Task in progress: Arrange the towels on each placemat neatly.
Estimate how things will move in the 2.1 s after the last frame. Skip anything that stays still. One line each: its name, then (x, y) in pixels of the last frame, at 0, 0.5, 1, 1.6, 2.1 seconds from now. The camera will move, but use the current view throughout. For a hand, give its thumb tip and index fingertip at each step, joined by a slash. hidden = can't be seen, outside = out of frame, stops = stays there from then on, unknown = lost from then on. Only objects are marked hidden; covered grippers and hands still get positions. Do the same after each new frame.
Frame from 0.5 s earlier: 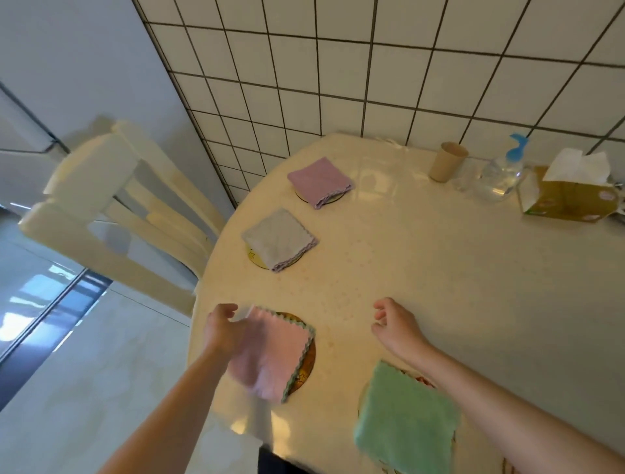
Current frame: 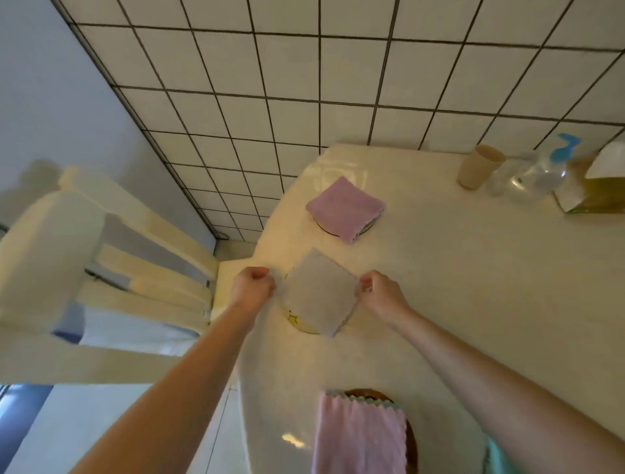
gray towel: (318, 291) (319, 290) (325, 289) (316, 284) (319, 279)
left hand: (271, 280)/(269, 273) (328, 220)/(327, 219) (337, 214)/(331, 214) (334, 200)/(337, 187) (334, 202)/(330, 194)
right hand: (357, 290)/(360, 284) (327, 269)/(342, 264) (316, 274)/(333, 270) (329, 294)/(325, 275) (334, 280)/(336, 274)

